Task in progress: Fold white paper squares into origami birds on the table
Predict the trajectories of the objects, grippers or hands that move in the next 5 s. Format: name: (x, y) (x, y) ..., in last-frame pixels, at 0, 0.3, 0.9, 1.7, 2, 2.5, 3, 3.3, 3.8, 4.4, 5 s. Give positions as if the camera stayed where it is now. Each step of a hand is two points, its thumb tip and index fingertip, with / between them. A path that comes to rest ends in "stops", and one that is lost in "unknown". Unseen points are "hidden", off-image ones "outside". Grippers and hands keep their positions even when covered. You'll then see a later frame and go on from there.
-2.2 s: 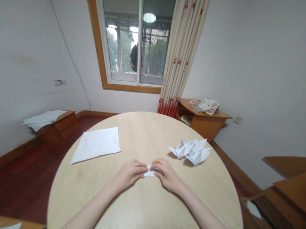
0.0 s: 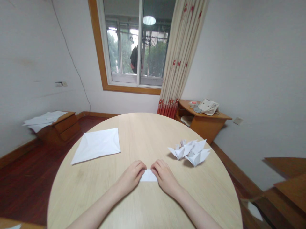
white origami paper bird: (149, 176) (148, 176) (148, 175) (148, 169) (149, 169) (148, 172) (148, 172) (148, 172) (147, 173) stops
left hand: (144, 170)/(147, 172) (145, 172)/(146, 174) (143, 173)/(141, 170) (145, 169)/(143, 171) (143, 172)/(146, 170) (146, 177)/(146, 175) stops

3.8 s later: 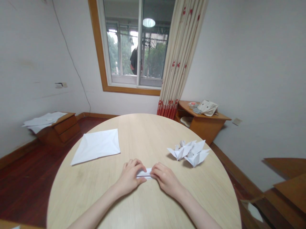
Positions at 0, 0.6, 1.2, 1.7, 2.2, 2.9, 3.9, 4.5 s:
white origami paper bird: (147, 174) (147, 174) (146, 175) (147, 172) (146, 169) (146, 171) (146, 180) (149, 181)
left hand: (145, 178)/(146, 173) (145, 179)/(145, 169) (145, 178)/(144, 171) (143, 173)/(146, 171) (141, 172)/(145, 165) (143, 171)/(145, 164) (139, 175)/(145, 173) (143, 179)/(147, 175)
right hand: (152, 174)/(151, 178) (154, 171)/(150, 172) (153, 175)/(149, 176) (152, 177)/(147, 169) (149, 180)/(147, 165) (151, 178)/(145, 167) (153, 180)/(144, 173) (151, 177)/(145, 178)

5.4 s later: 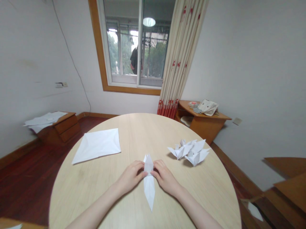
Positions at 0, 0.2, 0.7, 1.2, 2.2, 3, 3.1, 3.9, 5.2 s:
white origami paper bird: (149, 178) (149, 178) (148, 178) (149, 180) (150, 179) (152, 172) (152, 167) (148, 162) (150, 180)
left hand: (148, 172)/(149, 172) (147, 171)/(148, 169) (145, 172)/(147, 167) (145, 172)/(148, 172) (146, 172)/(149, 170) (144, 167)/(148, 162) (144, 168)/(150, 159) (142, 171)/(148, 163) (145, 172)/(146, 175)
right hand: (152, 171)/(150, 172) (152, 171)/(150, 171) (153, 171)/(150, 161) (151, 171)/(146, 165) (154, 167)/(154, 172) (154, 166)/(154, 168) (156, 165)/(154, 167) (154, 171)/(151, 170) (156, 176)/(149, 177)

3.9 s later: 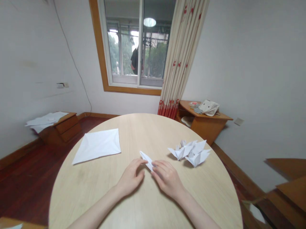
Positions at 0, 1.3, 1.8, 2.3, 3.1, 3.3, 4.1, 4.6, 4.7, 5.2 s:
white origami paper bird: (148, 163) (150, 181) (150, 180) (149, 171) (149, 167) (149, 167) (149, 168) (149, 167) (149, 167) (150, 163)
left hand: (142, 172)/(148, 164) (145, 172)/(147, 175) (142, 182)/(147, 176) (145, 182)/(149, 178) (145, 172)/(145, 157) (145, 173)/(145, 159) (147, 178)/(149, 174) (148, 174)/(148, 173) (148, 174)/(148, 172) (148, 173)/(149, 167)
right hand: (154, 172)/(151, 171) (156, 176)/(149, 178) (156, 179)/(149, 182) (156, 177)/(150, 179) (154, 172)/(152, 169) (154, 172)/(151, 165) (153, 172)/(149, 162) (154, 170)/(152, 165) (155, 169)/(154, 169) (153, 167)/(154, 174)

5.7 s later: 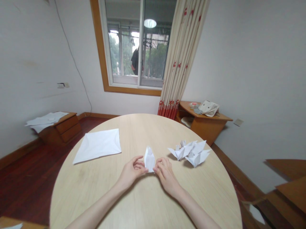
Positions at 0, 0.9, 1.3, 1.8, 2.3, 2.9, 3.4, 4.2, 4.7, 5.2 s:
white origami paper bird: (150, 161) (149, 164) (147, 164) (148, 165) (149, 163) (150, 165) (149, 168) (150, 172) (149, 175) (150, 177)
left hand: (149, 169)/(144, 157) (150, 171)/(148, 171) (150, 171)/(148, 170) (149, 170)/(147, 170) (147, 167)/(148, 168) (147, 167)/(144, 160) (147, 167)/(144, 161) (149, 170)/(151, 172) (150, 172)/(153, 173) (149, 172)/(152, 175)
right hand: (156, 166)/(154, 171) (156, 167)/(154, 167) (153, 170)/(147, 168) (149, 176)/(148, 173) (153, 173)/(149, 169) (153, 172)/(150, 169) (152, 173)/(151, 163) (149, 180)/(149, 168) (151, 175)/(149, 169) (153, 173)/(149, 171)

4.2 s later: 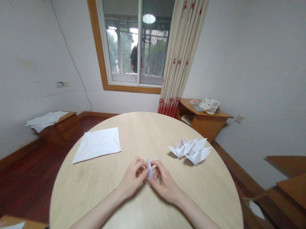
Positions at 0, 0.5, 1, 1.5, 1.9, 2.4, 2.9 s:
white origami paper bird: (150, 170) (149, 174) (150, 176) (149, 175) (150, 172) (149, 166) (148, 159)
left hand: (149, 169)/(150, 171) (149, 170)/(153, 171) (149, 171)/(152, 174) (148, 169)/(147, 175) (145, 169)/(145, 167) (142, 158)/(140, 165) (137, 153)/(136, 160)
right hand: (149, 179)/(148, 166) (151, 173)/(149, 168) (152, 172)/(149, 170) (151, 171)/(153, 176) (154, 169)/(158, 171) (157, 166)/(162, 171) (160, 158)/(160, 164)

